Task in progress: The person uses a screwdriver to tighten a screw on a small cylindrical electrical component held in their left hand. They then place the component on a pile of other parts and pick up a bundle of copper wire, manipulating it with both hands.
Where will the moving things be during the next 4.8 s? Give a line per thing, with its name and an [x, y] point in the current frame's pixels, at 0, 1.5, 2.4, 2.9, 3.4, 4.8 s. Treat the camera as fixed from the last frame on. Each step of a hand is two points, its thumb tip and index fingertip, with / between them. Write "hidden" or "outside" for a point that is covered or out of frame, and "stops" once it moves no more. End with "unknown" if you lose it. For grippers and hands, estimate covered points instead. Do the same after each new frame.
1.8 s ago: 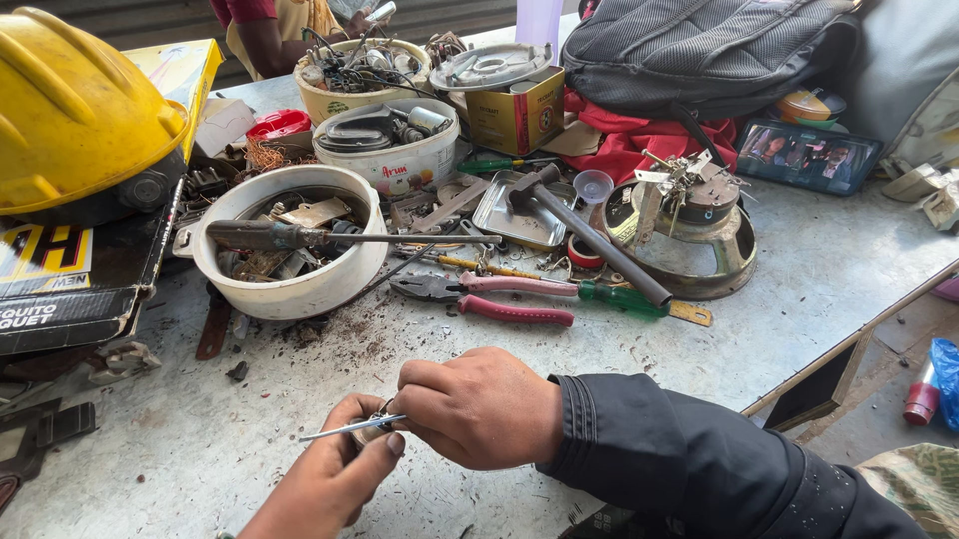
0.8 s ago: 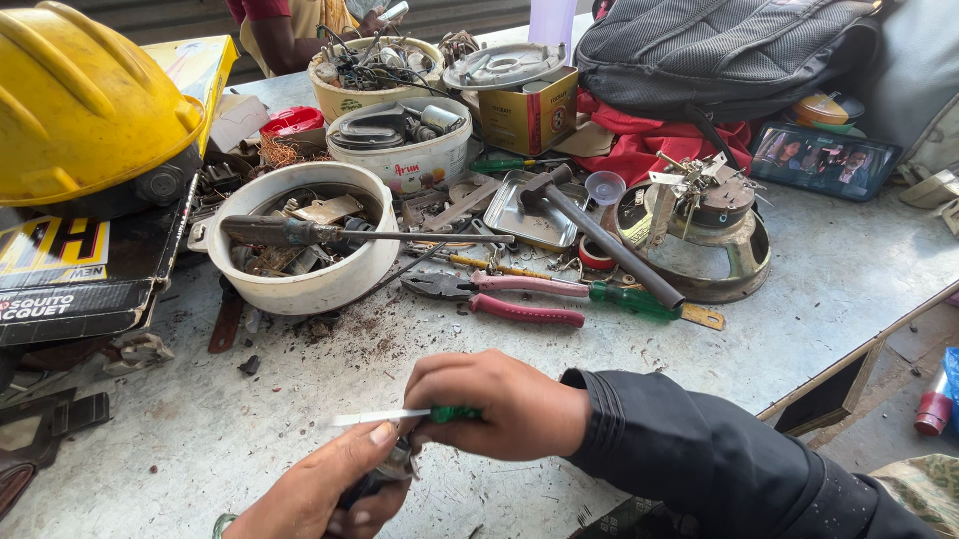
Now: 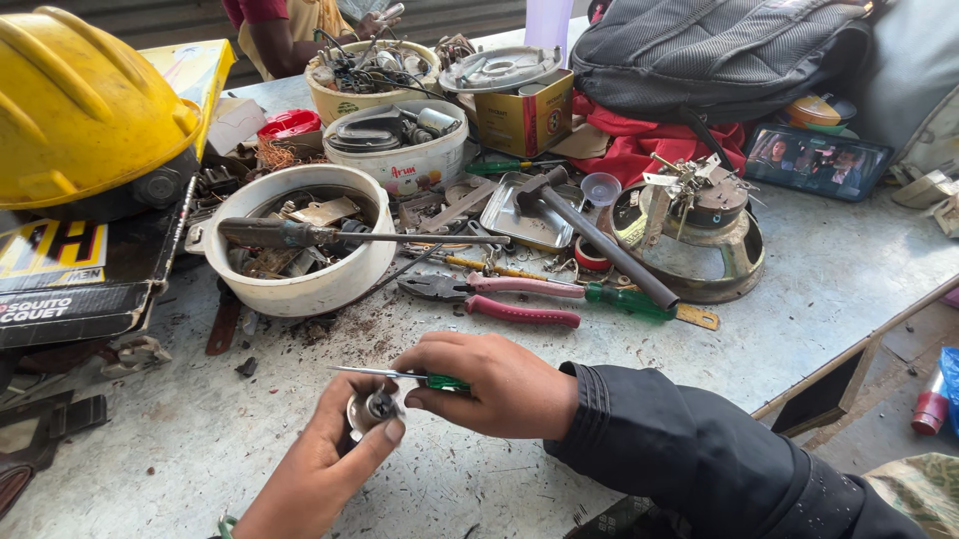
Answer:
small green-handled screwdriver: [423, 379] [411, 389] [347, 384] [402, 382] [449, 377] [463, 365]
halogen bulb with metal base and blue tip: [373, 413] [316, 380] [302, 390] [352, 416] [358, 402] [367, 422]
left hand: [397, 424]/[393, 384] [345, 380]/[330, 360] [334, 388]/[324, 371] [379, 423]/[375, 403] [390, 414]/[350, 337] [405, 432]/[394, 403]
right hand: [416, 410]/[397, 371] [394, 426]/[360, 379] [424, 419]/[363, 379] [404, 406]/[367, 364] [413, 395]/[410, 360] [426, 441]/[430, 433]

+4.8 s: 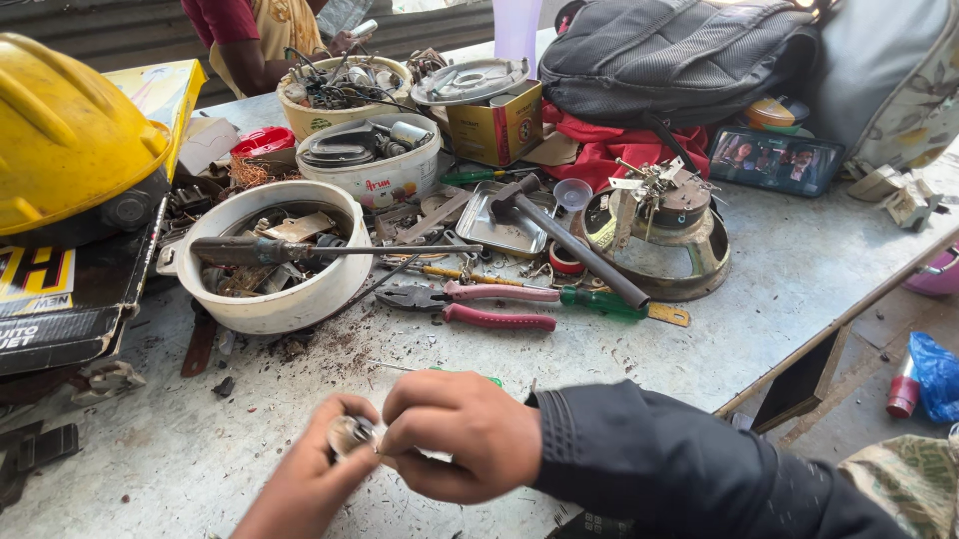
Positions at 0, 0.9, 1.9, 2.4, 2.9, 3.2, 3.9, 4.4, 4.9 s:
halogen bulb with metal base and blue tip: [349, 436] [334, 422] [339, 429] [338, 429] [339, 430] [341, 430] [336, 421] [295, 408] [295, 411]
left hand: [387, 445]/[376, 416] [371, 425]/[357, 399] [380, 430]/[364, 402] [378, 434]/[366, 409] [380, 432]/[366, 405] [382, 433]/[366, 408] [369, 427]/[356, 395] [331, 405]/[314, 384] [331, 406]/[312, 385]
right hand: [403, 452]/[407, 444] [723, 182]/[733, 188] [712, 182]/[716, 182] [715, 189]/[721, 183] [730, 203]/[726, 188] [717, 204]/[716, 194] [725, 204]/[727, 195] [723, 205]/[719, 208] [735, 199]/[734, 200]

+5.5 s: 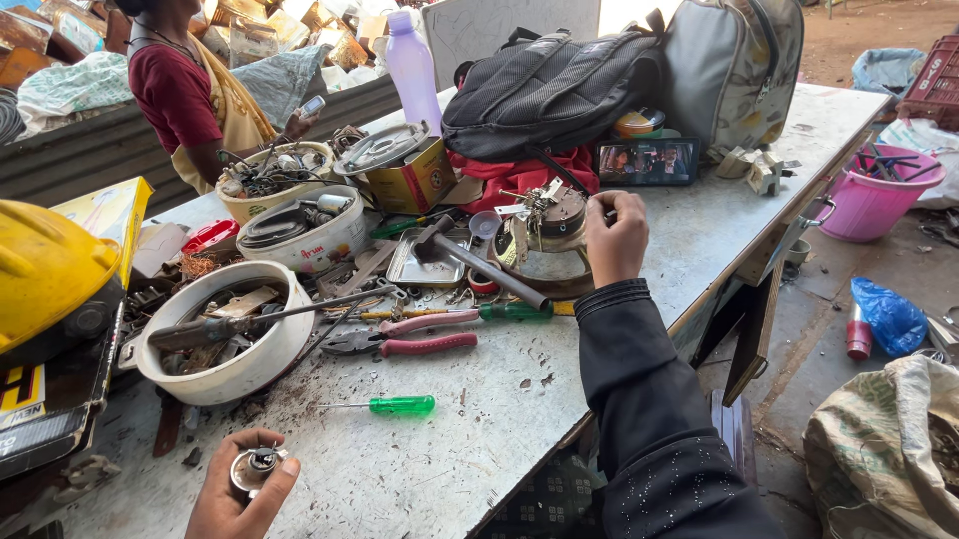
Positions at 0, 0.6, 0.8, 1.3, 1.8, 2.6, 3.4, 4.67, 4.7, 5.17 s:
halogen bulb with metal base and blue tip: [255, 469] [271, 465] [271, 481] [292, 486] [318, 473] outside [326, 513] outside outside [304, 501]
left hand: [287, 464]/[274, 443] [305, 468]/[290, 441] [303, 489]/[288, 455] [313, 506]/[294, 462] [313, 495]/[323, 468] outside [346, 531]/[350, 473] outside/[345, 537] outside/[345, 535] [303, 520]/[323, 502]
right hand: [593, 202]/[595, 203] [514, 239]/[509, 236] [335, 475]/[315, 442] [320, 486]/[311, 471] [346, 479]/[337, 485] outside [341, 524]/[349, 510] outside/[333, 535] outside/[337, 533] [351, 505]/[345, 498]

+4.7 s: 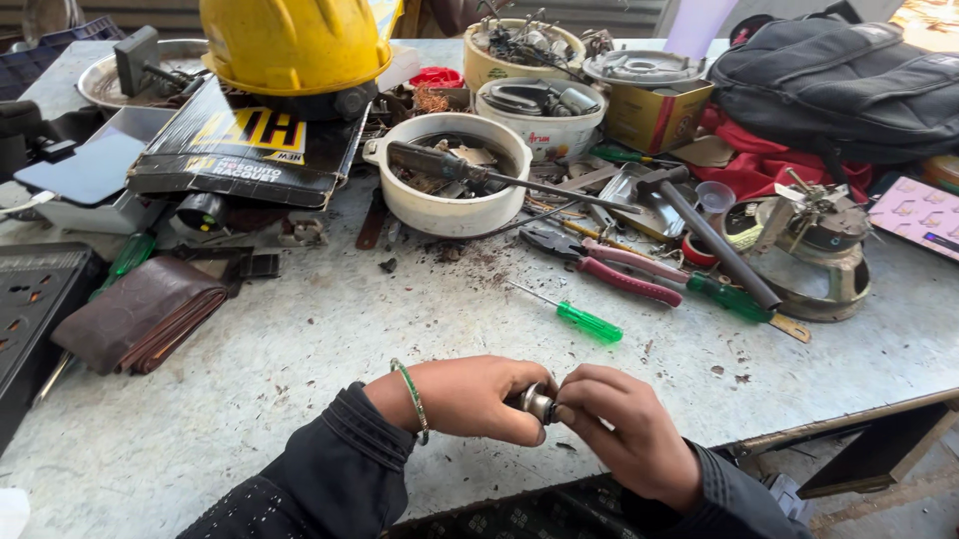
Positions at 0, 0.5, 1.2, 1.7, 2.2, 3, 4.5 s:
halogen bulb with metal base and blue tip: [535, 403] [548, 366] [561, 370] hidden hidden [465, 322] [465, 274]
left hand: [536, 438]/[546, 411] [560, 383]/[551, 374] [562, 359]/[543, 359] [416, 508]/[402, 423] outside/[300, 501] [474, 347]/[467, 304] [445, 264]/[464, 257]
right hand: [557, 415]/[560, 407] [575, 391]/[574, 382] [592, 378]/[592, 371] unknown

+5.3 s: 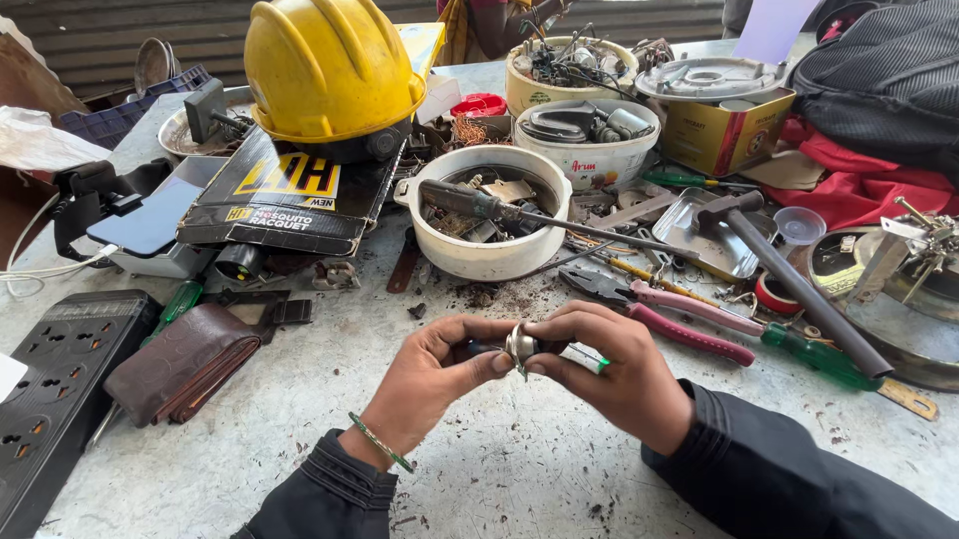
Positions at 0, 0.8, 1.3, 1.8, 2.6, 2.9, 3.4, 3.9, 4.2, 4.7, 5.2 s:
small green-handled screwdriver: [595, 362] [595, 362] [595, 362] [593, 365] [509, 348] [507, 350] [573, 322] [562, 359] [580, 345] [590, 354] [599, 363]
halogen bulb with metal base and blue tip: [515, 349] [512, 359] [480, 357] [464, 347] [447, 337] [447, 338] [492, 356] [459, 353] [470, 352] [524, 340] [528, 359]
left hand: [506, 363]/[514, 331] [511, 398]/[525, 335] [508, 386]/[512, 343] [501, 361]/[480, 320] [493, 348]/[462, 311] [482, 346]/[459, 314] [531, 371]/[513, 335] [504, 361]/[474, 320] [507, 362]/[481, 290] [526, 388]/[517, 306] [513, 370]/[525, 336]
right hand: [535, 372]/[534, 333] [537, 386]/[524, 346] [598, 333]/[612, 313] [610, 380]/[607, 352] [558, 385]/[514, 340] [568, 383]/[515, 339] [555, 344]/[548, 279] [557, 375]/[539, 327] [553, 357]/[546, 317] [541, 366]/[528, 314] [548, 383]/[525, 369]

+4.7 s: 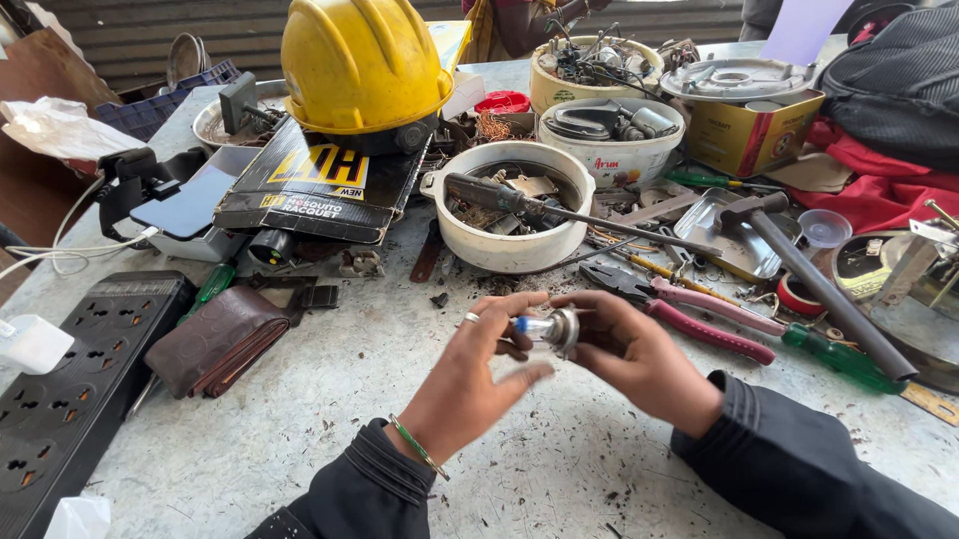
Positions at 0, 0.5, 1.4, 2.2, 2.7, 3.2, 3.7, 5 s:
halogen bulb with metal base and blue tip: [550, 329] [554, 349] [541, 338] outside outside outside outside outside
left hand: [552, 376]/[545, 295] [541, 358]/[553, 325] [543, 365]/[544, 337] [546, 372]/[548, 319] [548, 377]/[550, 322] [549, 376]/[548, 322] [550, 376]/[547, 322] [546, 377]/[556, 316]
right hand: [566, 356]/[553, 305] [572, 374]/[548, 360] [561, 360]/[551, 300] outside outside outside outside outside

